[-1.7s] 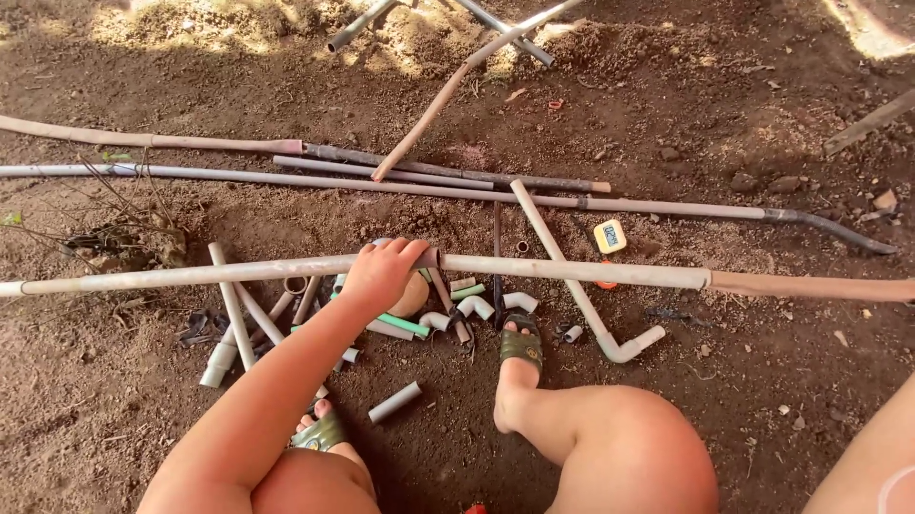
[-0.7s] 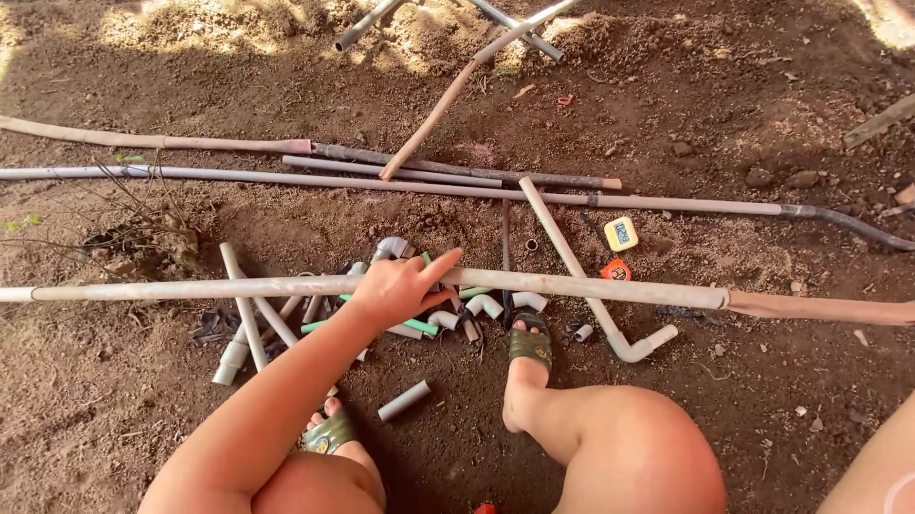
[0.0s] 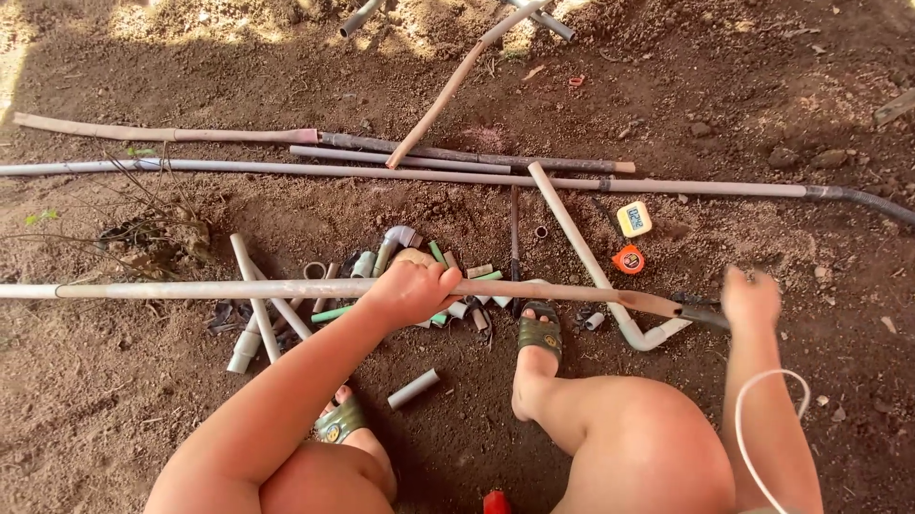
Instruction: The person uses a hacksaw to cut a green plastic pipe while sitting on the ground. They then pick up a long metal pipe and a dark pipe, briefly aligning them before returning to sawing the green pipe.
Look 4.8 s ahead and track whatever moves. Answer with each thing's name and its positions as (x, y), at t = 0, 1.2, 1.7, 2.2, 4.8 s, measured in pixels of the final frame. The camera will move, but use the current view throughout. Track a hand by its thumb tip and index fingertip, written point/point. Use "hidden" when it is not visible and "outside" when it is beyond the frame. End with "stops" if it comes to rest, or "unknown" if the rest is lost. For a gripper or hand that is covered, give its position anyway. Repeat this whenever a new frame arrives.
long jointed grey pipe with wooden and dark end sections: (343, 288) (420, 296) (423, 303) (433, 311) (292, 278)
left hand: (458, 295)/(443, 277) (450, 329)/(444, 282) (453, 330)/(437, 296) (449, 329)/(434, 313) (293, 271)/(297, 267)
right hand: (721, 274)/(747, 285) (460, 310)/(484, 298) (458, 318)/(480, 304) (428, 341)/(466, 314) unknown

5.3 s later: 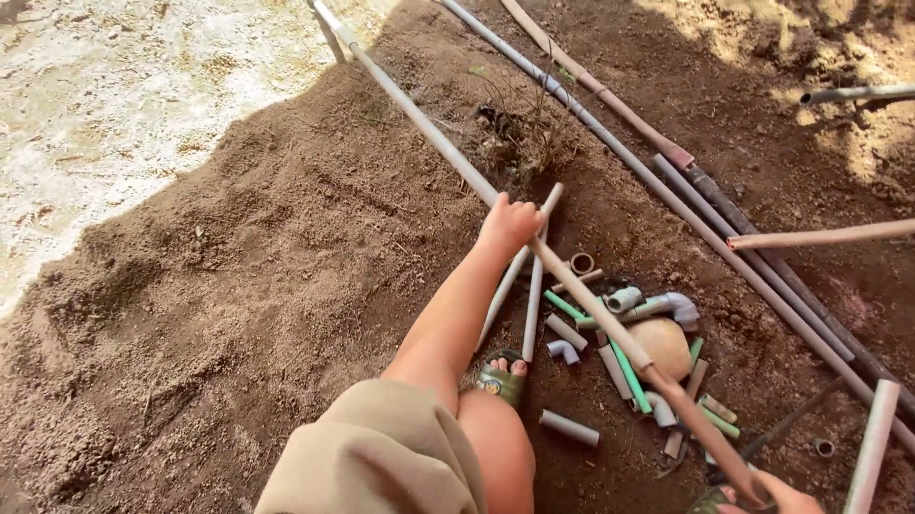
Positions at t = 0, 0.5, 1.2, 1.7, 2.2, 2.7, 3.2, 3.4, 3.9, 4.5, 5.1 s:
long jointed grey pipe with wooden and dark end sections: (522, 231) (465, 201) (441, 199) (459, 199) (457, 173) (465, 213) (477, 212) stops
small hacksaw with black handle: (783, 424) (783, 424) (783, 424) (783, 424) (783, 424) (783, 424) (783, 424) (783, 424) (812, 441) (785, 406) (771, 382)
left hand: (526, 231)/(530, 225) (487, 229)/(492, 188) (481, 249)/(481, 252) (501, 254)/(500, 266) (517, 275)/(497, 259) (527, 304)/(509, 279) (608, 310)/(591, 299) (615, 313)/(600, 302) (603, 323)/(597, 296) (602, 333)/(604, 306) (599, 333)/(603, 314)
right hand: (719, 501)/(737, 483) (577, 368)/(595, 364) (543, 400)/(546, 405) (550, 365)/(553, 365) (521, 334)/(531, 321) outside (760, 420)/(761, 424) (767, 425)/(771, 432) (793, 455)/(796, 456) (787, 441)/(797, 445) (775, 413)/(781, 415)

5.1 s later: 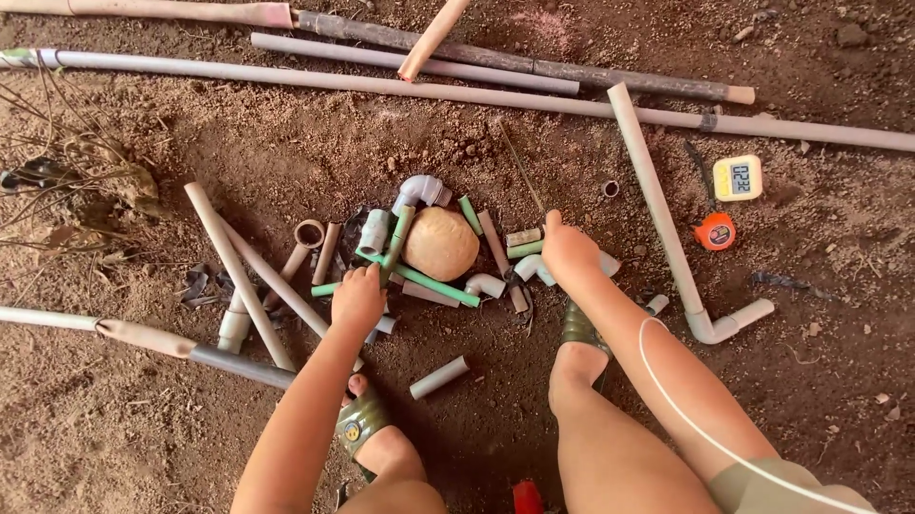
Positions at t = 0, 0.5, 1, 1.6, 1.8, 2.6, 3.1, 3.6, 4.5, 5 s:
small hacksaw with black handle: (535, 193) (533, 201) (547, 206) (565, 184) (550, 197) (457, 262) (475, 276) (467, 256) (490, 273) (487, 274)
short green plastic pipe: (395, 247) (401, 249) (425, 250) (428, 253) (426, 253) (426, 253) (433, 256) (426, 234) (437, 251) (439, 248)
left hand: (384, 292)/(372, 269) (394, 287)/(382, 280) (420, 285)/(412, 277) (422, 297)/(416, 284) (423, 296)/(417, 284) (422, 295)/(419, 283) (423, 293)/(421, 282) (426, 268)/(408, 273) (433, 273)/(410, 277) (435, 273)/(414, 280)
right hand: (549, 236)/(557, 225) (554, 248)/(560, 234) (564, 254)/(575, 248) (574, 239)/(584, 238) (571, 243)/(581, 241) (498, 292)/(505, 283) (522, 310)/(530, 299) (508, 289)/(518, 280) (533, 294)/(538, 295) (519, 297)/(530, 304)

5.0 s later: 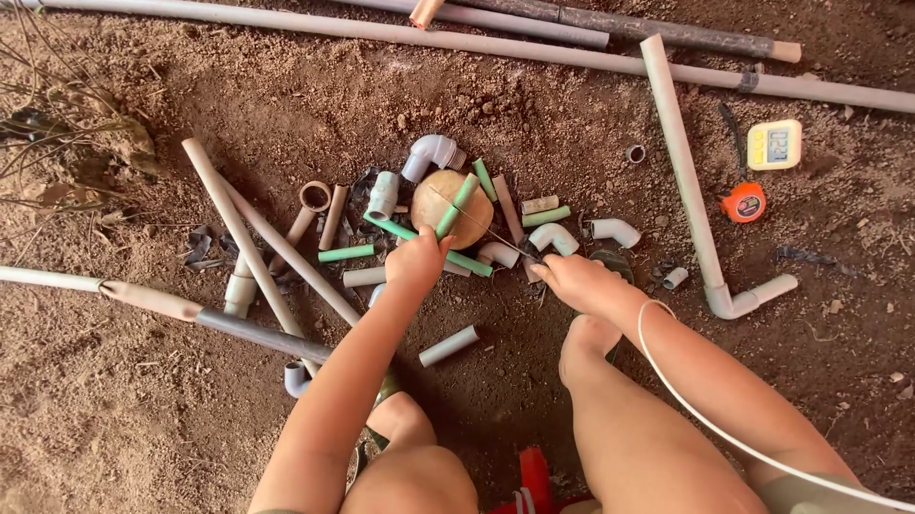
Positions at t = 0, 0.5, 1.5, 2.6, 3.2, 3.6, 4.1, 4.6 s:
small hacksaw with black handle: (503, 241) (489, 233) (513, 243) (529, 251) (533, 242) (518, 242) (522, 227) (490, 227)
left hand: (447, 239)/(425, 246) (445, 247)/(425, 248) (442, 258)/(443, 240) (459, 238)/(431, 251) (464, 239)/(440, 254) (456, 232)/(436, 250) (454, 229)/(425, 248) (453, 229)/(425, 251)
right hand: (537, 266)/(547, 273) (515, 263)/(527, 274) (549, 272)/(560, 275) (574, 281)/(582, 280) (579, 272)/(588, 270) (563, 276)/(569, 269) (564, 257)/(578, 267) (516, 251)/(525, 249)

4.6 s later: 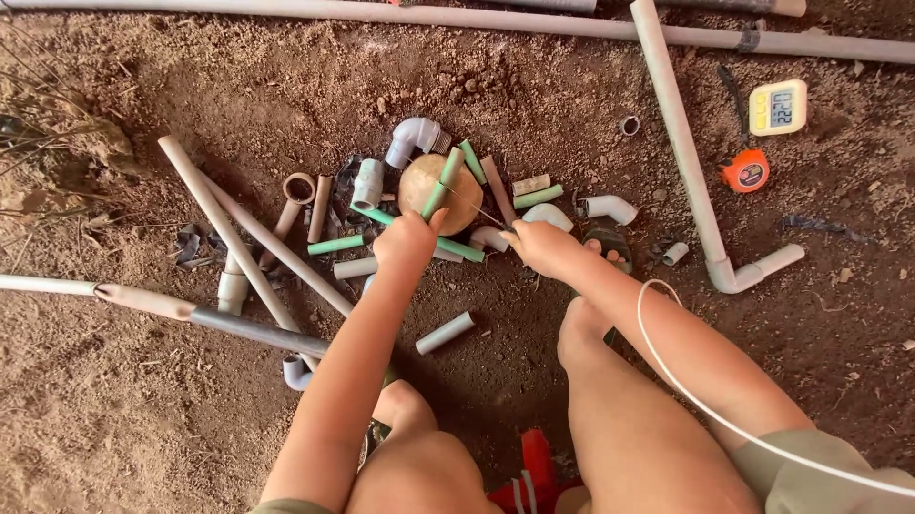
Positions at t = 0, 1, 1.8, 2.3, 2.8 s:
left hand: (443, 215)/(415, 239) (433, 227)/(421, 214) (443, 209)/(414, 239) (447, 220)/(415, 238) (444, 226)/(427, 230)
right hand: (507, 234)/(517, 231) (508, 226)/(517, 249) (508, 229)/(518, 256) (534, 250)/(547, 277) (550, 225)/(559, 261)

